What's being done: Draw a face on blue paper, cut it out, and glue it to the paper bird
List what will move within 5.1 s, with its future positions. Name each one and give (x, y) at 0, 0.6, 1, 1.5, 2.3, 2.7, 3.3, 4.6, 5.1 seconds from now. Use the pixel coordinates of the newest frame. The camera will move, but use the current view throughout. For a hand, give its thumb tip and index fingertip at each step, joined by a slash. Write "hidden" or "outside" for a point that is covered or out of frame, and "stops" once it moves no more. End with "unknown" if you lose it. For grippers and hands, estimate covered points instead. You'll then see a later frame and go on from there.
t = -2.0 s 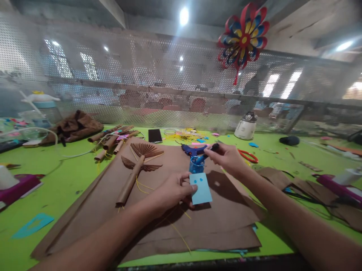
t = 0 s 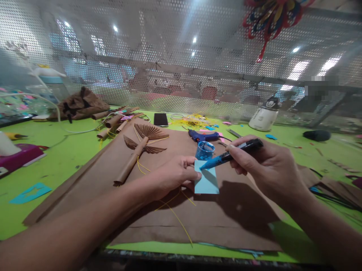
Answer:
light blue paper piece: (206, 178) (206, 178) (206, 178) (206, 177) (205, 182) (210, 189) (213, 192) (208, 190) (208, 189)
black and blue marker pen: (231, 154) (232, 155) (231, 154) (232, 154) (250, 144) (238, 150) (244, 150) (242, 154) (243, 134)
left hand: (209, 181)/(206, 177) (210, 181)/(207, 176) (211, 179)/(208, 176) (210, 179)/(206, 176) (205, 186)/(206, 166) (202, 185)/(203, 176) (214, 216)/(211, 179) (203, 204)/(203, 184) (201, 207)/(193, 199)
right hand: (229, 149)/(229, 156) (229, 148)/(231, 156) (229, 147)/(231, 155) (230, 148)/(231, 156) (250, 130)/(252, 139) (234, 138)/(240, 151) (242, 135)/(249, 148) (236, 143)/(246, 158) (243, 124)/(244, 133)

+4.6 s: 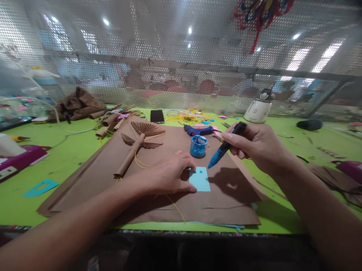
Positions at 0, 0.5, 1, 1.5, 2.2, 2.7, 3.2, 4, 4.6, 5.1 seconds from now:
black and blue marker pen: (227, 145) (229, 127) (202, 131) (207, 130) (228, 147) (221, 153) stops
left hand: (195, 191)/(195, 174) (193, 193)/(186, 188) (186, 211)/(189, 190) (187, 210)/(188, 193) (187, 207)/(194, 190) (190, 205)/(195, 189) stops
right hand: (221, 135)/(231, 148) (229, 117)/(231, 126) (194, 128)/(205, 136) (200, 127)/(210, 136) (229, 135)/(229, 146) (220, 145)/(223, 153) (217, 146)/(220, 154) (216, 149)/(220, 157) stops

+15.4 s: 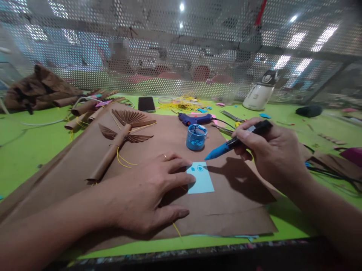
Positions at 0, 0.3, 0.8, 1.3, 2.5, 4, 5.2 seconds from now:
black and blue marker pen: (236, 141) (240, 119) (201, 122) (235, 115) (224, 149) (226, 147) (228, 145)
right hand: (234, 132)/(238, 138) (240, 108)/(243, 117) (194, 116)/(204, 127) (241, 100)/(241, 116) (220, 138)/(225, 151) (221, 137)/(227, 150) (225, 135)/(231, 147)

